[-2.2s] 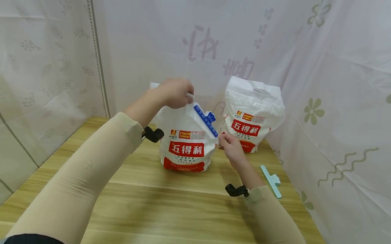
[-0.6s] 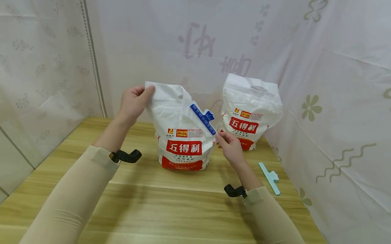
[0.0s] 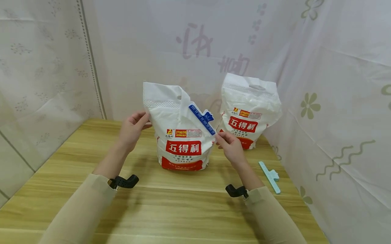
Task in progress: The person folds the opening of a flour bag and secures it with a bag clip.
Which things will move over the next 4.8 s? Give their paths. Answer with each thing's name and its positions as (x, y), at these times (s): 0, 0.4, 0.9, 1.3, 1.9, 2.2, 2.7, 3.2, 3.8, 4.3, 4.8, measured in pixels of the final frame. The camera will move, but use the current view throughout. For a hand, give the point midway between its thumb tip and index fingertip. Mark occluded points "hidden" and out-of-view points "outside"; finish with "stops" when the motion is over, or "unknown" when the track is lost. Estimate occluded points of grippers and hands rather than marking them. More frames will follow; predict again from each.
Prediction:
left hand: (157, 113) (156, 116) (155, 119) (160, 131) (158, 132) (159, 131) (157, 123) (159, 121) (155, 122) (161, 137) (160, 138)

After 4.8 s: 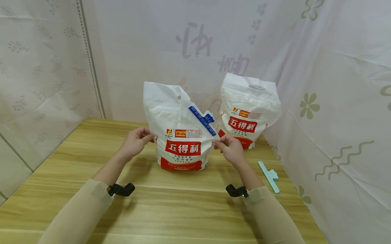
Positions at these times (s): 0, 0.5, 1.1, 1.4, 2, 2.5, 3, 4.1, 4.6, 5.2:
white flour bag with blue clip: (182, 129) (182, 129) (182, 129) (182, 129) (182, 129) (181, 128) (180, 128) (164, 121) (154, 116) (143, 112)
left hand: (160, 136) (162, 140) (162, 139) (165, 141) (172, 149) (173, 150) (172, 150) (158, 142) (148, 137) (137, 133)
right hand: (223, 143) (219, 145) (221, 145) (217, 149) (208, 153) (208, 154) (207, 154) (193, 145) (183, 140) (173, 136)

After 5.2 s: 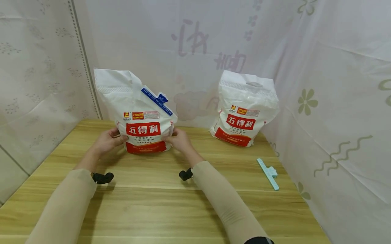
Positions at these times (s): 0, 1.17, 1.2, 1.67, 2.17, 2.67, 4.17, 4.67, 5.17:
white flour bag with blue clip: (139, 112) (122, 105) (121, 105) stops
left hand: (134, 133) (114, 123) (114, 123) (111, 122) (111, 123) (113, 135) (206, 136) (222, 122) (225, 115)
right hand: (170, 135) (155, 132) (155, 132) (152, 131) (152, 133) (156, 133) (256, 128) (276, 125) (271, 124)

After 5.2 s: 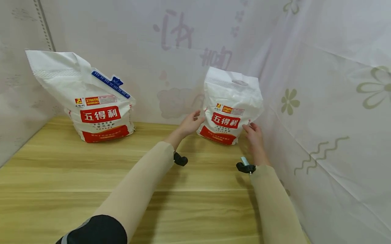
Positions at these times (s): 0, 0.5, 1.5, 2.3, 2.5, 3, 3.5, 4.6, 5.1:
white flour bag with handle slot: (230, 106) (230, 106) (221, 111) (202, 116) (197, 118) (185, 120) (175, 123) (170, 130) (170, 130)
left hand: (210, 113) (213, 111) (210, 120) (189, 130) (184, 132) (171, 135) (161, 140) (155, 148) (156, 148)
right hand: (256, 123) (248, 120) (241, 126) (223, 132) (219, 135) (208, 137) (201, 141) (198, 149) (198, 150)

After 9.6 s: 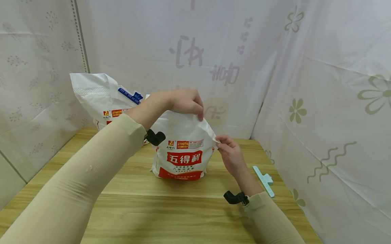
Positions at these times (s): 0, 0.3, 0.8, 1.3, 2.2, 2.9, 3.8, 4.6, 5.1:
left hand: (208, 117) (212, 121) (209, 121) (208, 123) (203, 119) (198, 115) (200, 112) (203, 116) (202, 120)
right hand: (224, 141) (222, 138) (217, 133) (217, 134) (216, 135) (205, 121) (206, 122) (211, 127) (211, 133)

